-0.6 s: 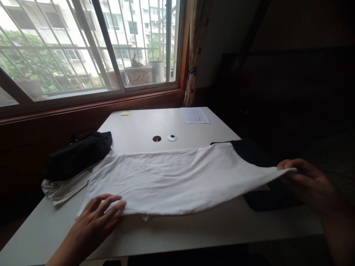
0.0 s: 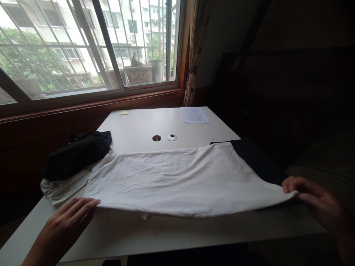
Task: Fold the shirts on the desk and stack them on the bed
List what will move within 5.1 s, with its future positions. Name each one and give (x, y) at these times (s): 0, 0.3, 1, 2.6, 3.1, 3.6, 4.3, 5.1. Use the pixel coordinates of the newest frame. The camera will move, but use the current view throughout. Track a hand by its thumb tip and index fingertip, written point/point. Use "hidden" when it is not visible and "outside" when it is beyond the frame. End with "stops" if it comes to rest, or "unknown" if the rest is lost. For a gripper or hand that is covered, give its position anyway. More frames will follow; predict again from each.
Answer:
white T-shirt: (172, 182) (172, 183) (176, 176) (172, 176) (172, 170) (172, 160) (170, 156) (172, 173)
left hand: (93, 211)/(101, 204) (93, 199)/(100, 192) (88, 176)/(100, 168) (80, 197)/(96, 189) unknown
right hand: (296, 190)/(294, 192) (227, 182)/(223, 182) (159, 174)/(154, 176) (260, 200)/(247, 195) (267, 148)/(263, 143) (237, 103)/(238, 106) (233, 96)/(235, 98) (261, 179)/(262, 176)

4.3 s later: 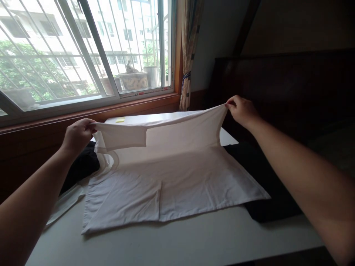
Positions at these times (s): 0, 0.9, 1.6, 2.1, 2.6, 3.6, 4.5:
white T-shirt: (166, 167) (168, 185) (169, 185) (168, 187) (171, 184) (168, 184) (167, 183)
left hand: (97, 125)/(96, 125) (85, 234)/(92, 218) (82, 235)/(89, 223) (78, 242)/(83, 223) (84, 232)/(90, 223) (66, 215)/(72, 207) (76, 209)/(78, 206)
right hand: (227, 102)/(229, 104) (262, 187)/(263, 183) (277, 179)/(285, 175) (256, 184)/(252, 180) (169, 211)/(164, 210) (169, 194)/(164, 196) (170, 195)/(165, 197)

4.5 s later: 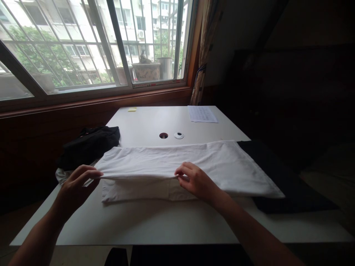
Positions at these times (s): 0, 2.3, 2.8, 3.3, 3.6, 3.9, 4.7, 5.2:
white T-shirt: (180, 167) (178, 169) (179, 158) (178, 154) (177, 157) (179, 164) (178, 172) (178, 171)
left hand: (99, 179)/(101, 176) (92, 175)/(106, 168) (117, 116)/(115, 115) (118, 109)/(116, 110) (114, 115)/(113, 114) (103, 153)/(106, 146) (100, 205)/(109, 194) (124, 199)/(132, 193)
right hand: (181, 177)/(177, 178) (271, 174)/(257, 171) (256, 109)/(251, 113) (246, 97)/(248, 104) (253, 104)/(252, 104) (272, 129)/(267, 127) (284, 194)/(279, 190) (260, 199)/(252, 191)

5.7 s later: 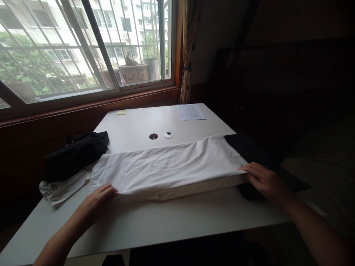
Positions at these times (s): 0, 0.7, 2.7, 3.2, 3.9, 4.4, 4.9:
white T-shirt: (169, 170) (169, 170) (166, 177) (166, 175) (166, 173) stops
left hand: (115, 193)/(115, 198) (138, 195)/(146, 191) (98, 176)/(94, 170) (104, 160)/(97, 155) (102, 157)/(99, 156) (102, 151)/(100, 150) (116, 157)/(116, 154)
right hand: (246, 173)/(239, 172) (241, 163)/(235, 162) (238, 149)/(237, 147) (220, 137)/(222, 129) (221, 133)/(222, 131) stops

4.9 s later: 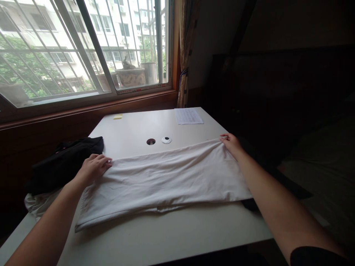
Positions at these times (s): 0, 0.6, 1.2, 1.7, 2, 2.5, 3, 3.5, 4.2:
left hand: (110, 164)/(111, 162) (105, 159)/(104, 159) (158, 170)/(158, 158) (132, 165)/(131, 156) (132, 166)/(132, 157) (132, 188)/(136, 185) (111, 211)/(117, 210) (98, 215)/(102, 219) (74, 218)/(76, 223)
right hand: (220, 138)/(220, 136) (220, 140)/(219, 138) (169, 165)/(168, 154) (186, 153)/(190, 145) (163, 169)/(165, 157) (162, 214)/(157, 197) (172, 200)/(170, 204) (174, 207)/(171, 210) (178, 223)/(175, 225)

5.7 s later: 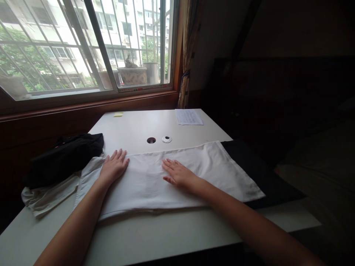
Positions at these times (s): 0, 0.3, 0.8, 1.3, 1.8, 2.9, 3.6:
left hand: (127, 160)/(125, 152) (122, 160)/(119, 152) (120, 159)/(115, 152) (120, 160)/(118, 152) stops
right hand: (164, 179)/(161, 165) (180, 158)/(181, 148) (190, 151)/(194, 144) (192, 151)/(193, 145) (193, 151)/(191, 146) (193, 151)/(192, 146) (200, 148)/(201, 142)

